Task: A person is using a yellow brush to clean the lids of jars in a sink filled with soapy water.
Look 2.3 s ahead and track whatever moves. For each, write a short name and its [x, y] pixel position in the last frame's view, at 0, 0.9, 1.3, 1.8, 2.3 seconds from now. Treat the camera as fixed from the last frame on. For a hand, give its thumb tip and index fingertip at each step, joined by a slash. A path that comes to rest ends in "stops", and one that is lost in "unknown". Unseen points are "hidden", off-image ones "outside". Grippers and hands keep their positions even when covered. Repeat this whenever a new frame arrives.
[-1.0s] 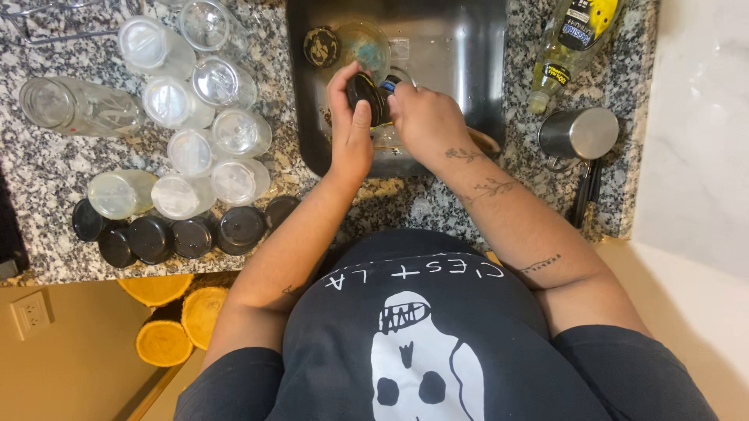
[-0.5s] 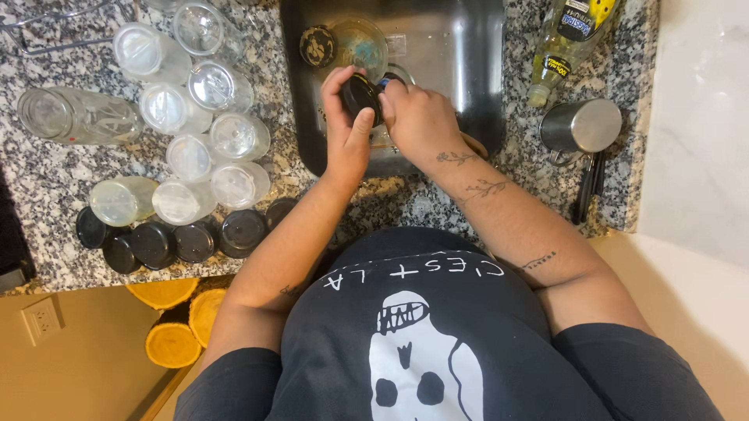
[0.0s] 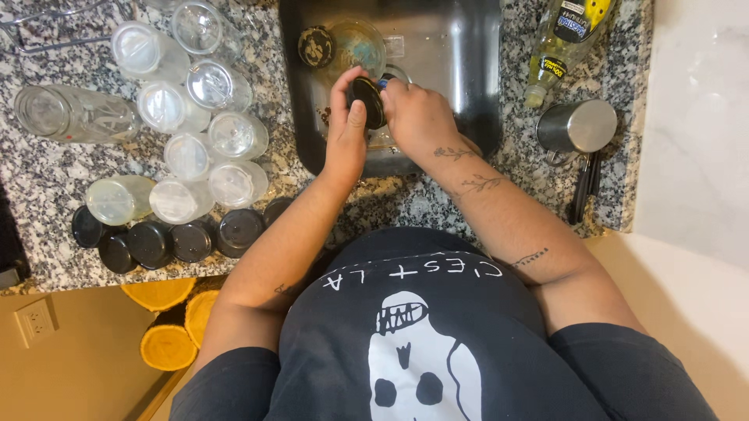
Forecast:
left hand: [358, 102]/[361, 72] [332, 79]/[367, 79] [346, 88]/[354, 68] [350, 98]/[364, 75] [340, 90]/[375, 89]

